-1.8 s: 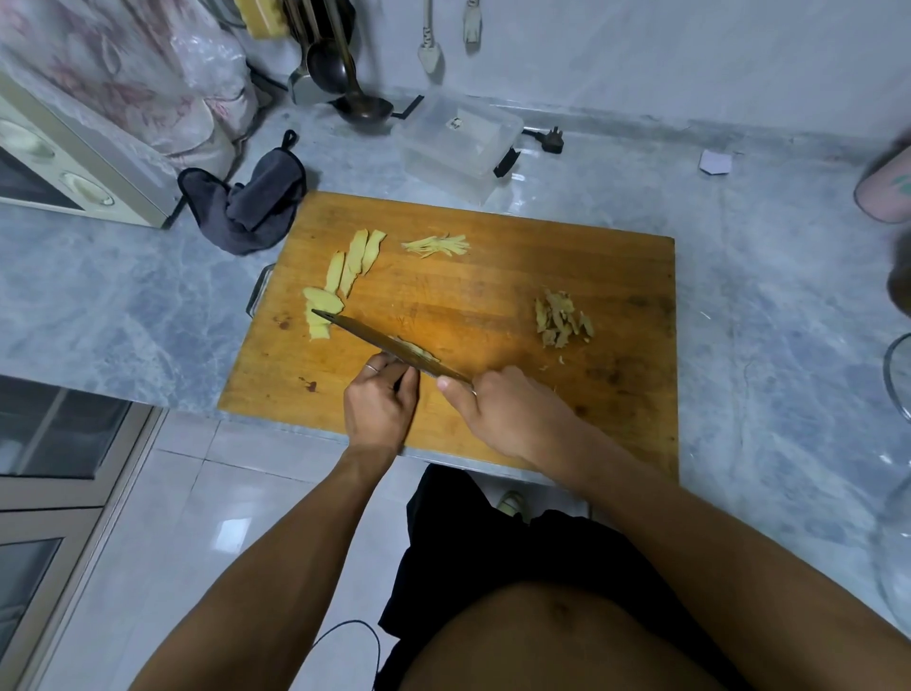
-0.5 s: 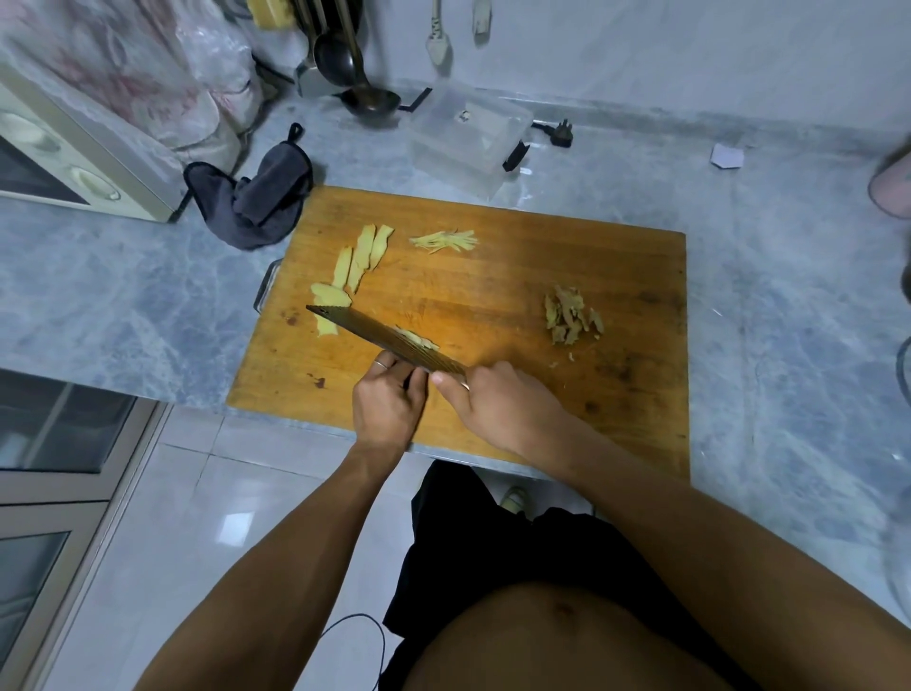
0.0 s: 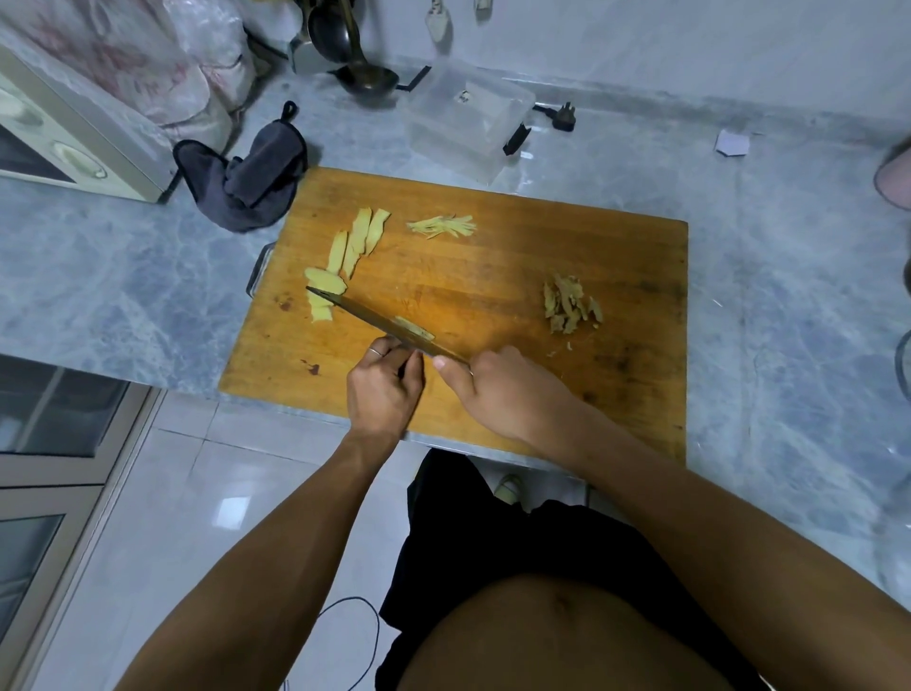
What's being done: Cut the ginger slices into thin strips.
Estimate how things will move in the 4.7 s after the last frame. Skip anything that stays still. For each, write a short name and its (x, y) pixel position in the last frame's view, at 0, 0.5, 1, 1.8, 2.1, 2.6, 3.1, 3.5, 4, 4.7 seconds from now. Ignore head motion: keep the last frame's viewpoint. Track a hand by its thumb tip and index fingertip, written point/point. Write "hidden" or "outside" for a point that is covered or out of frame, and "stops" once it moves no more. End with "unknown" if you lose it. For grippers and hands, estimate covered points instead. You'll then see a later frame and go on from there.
right hand: (436, 355)/(481, 396) (436, 356)/(479, 398) (432, 357)/(468, 396) (441, 357)/(469, 404) (450, 362)/(480, 405) (437, 361)/(456, 387) (445, 354)/(490, 403) (439, 360)/(471, 403) (438, 357)/(480, 400) (439, 356)/(480, 402)

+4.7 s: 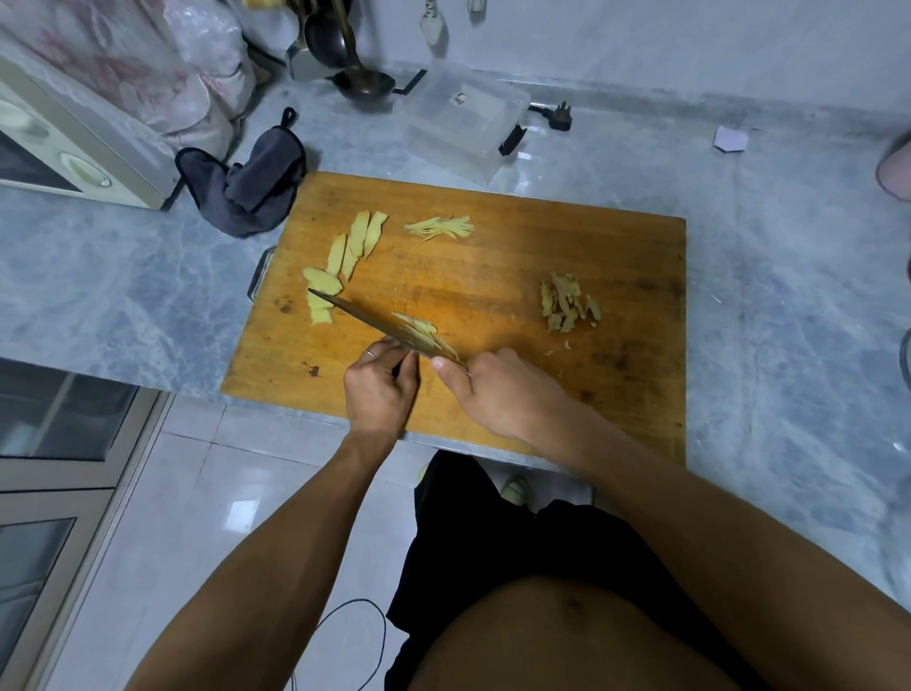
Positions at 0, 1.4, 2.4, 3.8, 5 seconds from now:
right hand: (434, 355)/(476, 401) (420, 357)/(457, 391) (429, 350)/(473, 397) (428, 361)/(468, 399) (434, 364)/(478, 409)

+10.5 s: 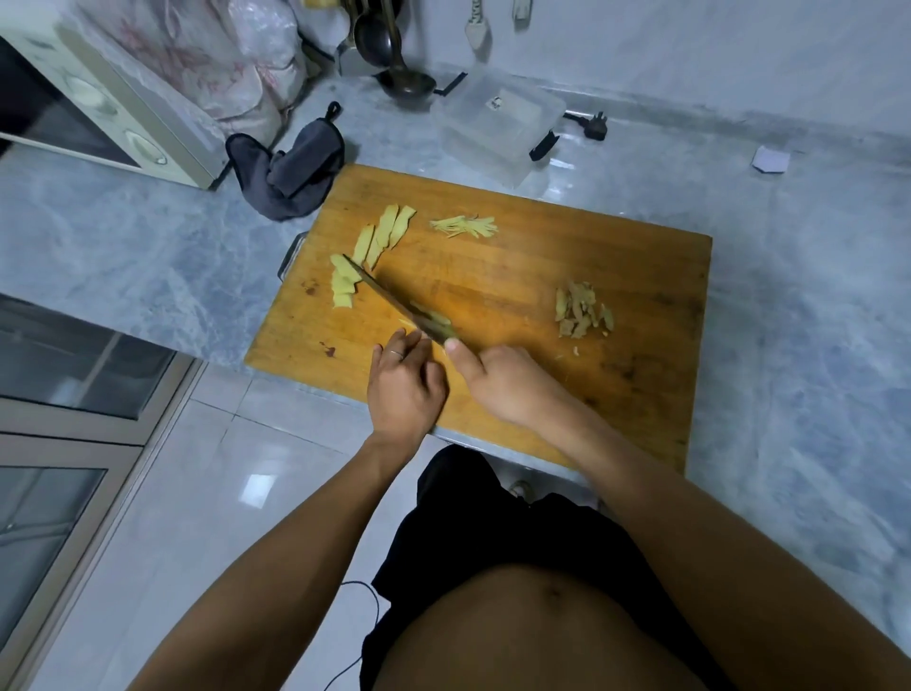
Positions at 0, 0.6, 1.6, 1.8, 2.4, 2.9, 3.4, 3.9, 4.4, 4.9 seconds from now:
kitchen knife: (408, 309) (467, 296) (505, 297) (514, 286) (508, 258) (520, 217) (519, 220) (507, 233) (531, 221) (519, 231)
bunch of ginger strips: (434, 321) (434, 321) (434, 321) (436, 331) (441, 334) (452, 249) (470, 235) stops
left hand: (428, 361)/(429, 352) (369, 317)/(379, 309) (409, 313)/(414, 300) (421, 344)/(432, 313) (431, 333)/(439, 321) (440, 260)/(446, 249) (436, 226)/(450, 218) (423, 282)/(426, 278) (446, 219)/(452, 229) (450, 314)/(469, 305)
right hand: (445, 338)/(480, 397) (510, 344)/(549, 373) (525, 354)/(561, 380) (532, 338)/(558, 372) (524, 315)/(548, 362) (540, 268)/(552, 317) (541, 272)/(553, 317) (529, 284)/(546, 334) (549, 273)/(561, 324) (538, 285)/(551, 339)

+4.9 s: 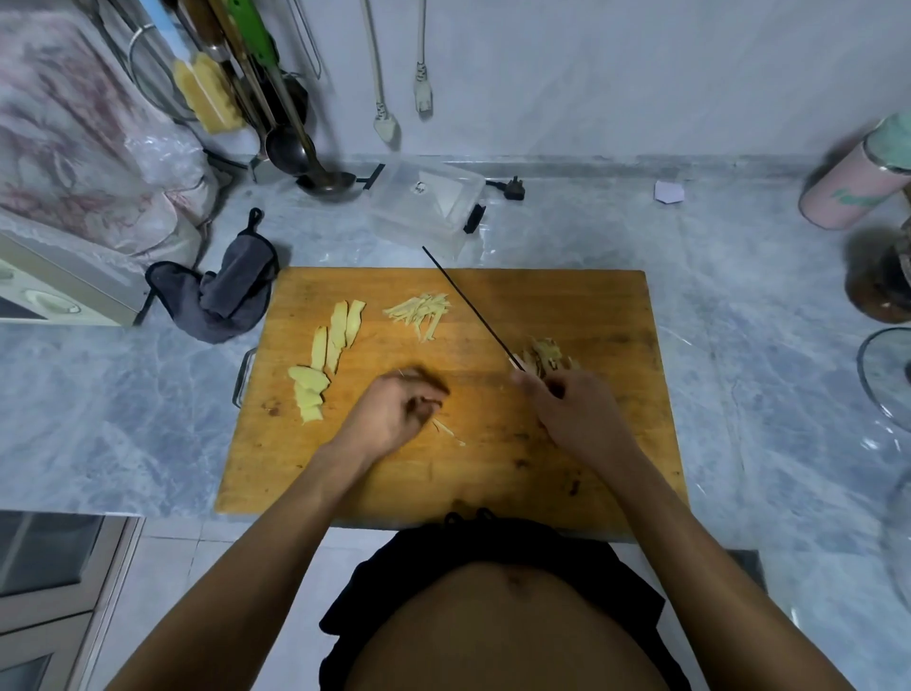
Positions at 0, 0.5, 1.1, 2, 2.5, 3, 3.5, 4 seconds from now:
kitchen knife: (483, 319) (473, 336) (485, 304) (388, 359) (404, 376) (416, 382) (417, 384) (416, 393)
oval ginger slice: (309, 378) (309, 378) (309, 378) (302, 377) (293, 404) (385, 442) stops
flat ginger slice: (309, 406) (309, 406) (309, 406) (309, 406) (309, 406) (309, 406) (291, 390) (317, 460)
left hand: (429, 404)/(445, 390) (425, 418)/(432, 421) (408, 318)/(418, 317) (324, 377)/(294, 371) (288, 401)/(283, 401) (355, 463)/(384, 444) (300, 387)/(294, 391) (312, 450)/(302, 457)
right hand: (515, 368)/(539, 414) (505, 383)/(533, 431) (512, 350)/(532, 402) (435, 391)/(468, 440) (446, 413)/(478, 461) (457, 423)/(482, 470) (459, 428)/(485, 474) (458, 440)/(485, 481)

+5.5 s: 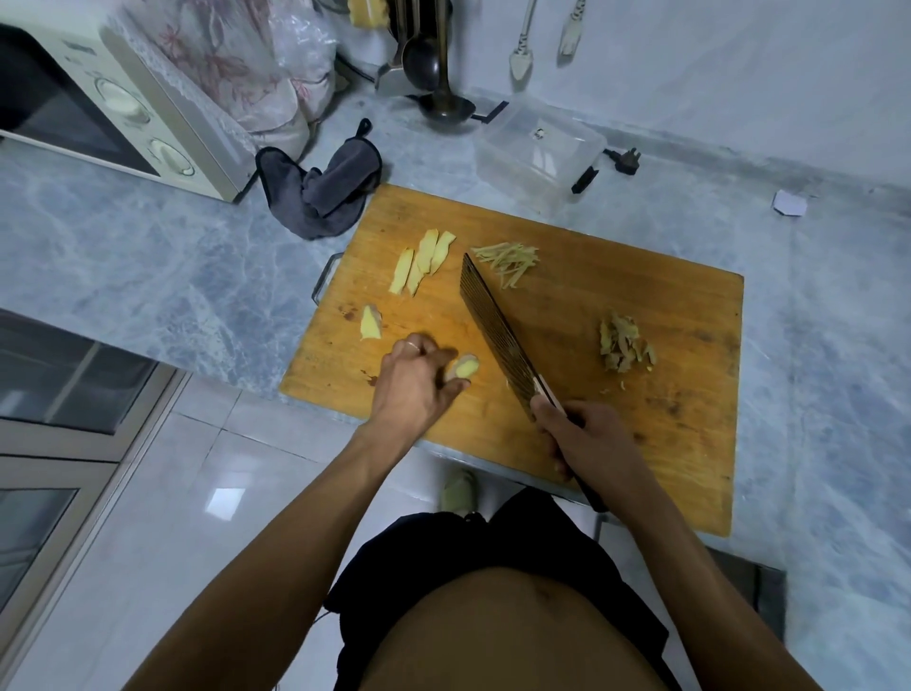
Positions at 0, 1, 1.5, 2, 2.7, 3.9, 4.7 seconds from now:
kitchen knife: (504, 342) (509, 340) (480, 348) (466, 365) (461, 352) (485, 337) (474, 345)
oval ginger slice: (461, 369) (415, 380) (421, 381) (445, 369) (450, 361) (470, 350) hidden
flat ginger slice: hidden (432, 377) (432, 377) (455, 376) (461, 369) (488, 353) hidden
left hand: (465, 380)/(451, 350) (414, 394)/(413, 362) (398, 384)/(398, 387) (441, 374)/(436, 370) (450, 365)/(448, 374) (475, 372)/(478, 355) (473, 373)/(472, 373)
right hand: (533, 395)/(544, 442) (535, 387)/(552, 431) (521, 399)/(555, 439) (515, 414)/(555, 450) (514, 388)/(560, 428) (537, 353)/(584, 400) (524, 367)/(560, 410)

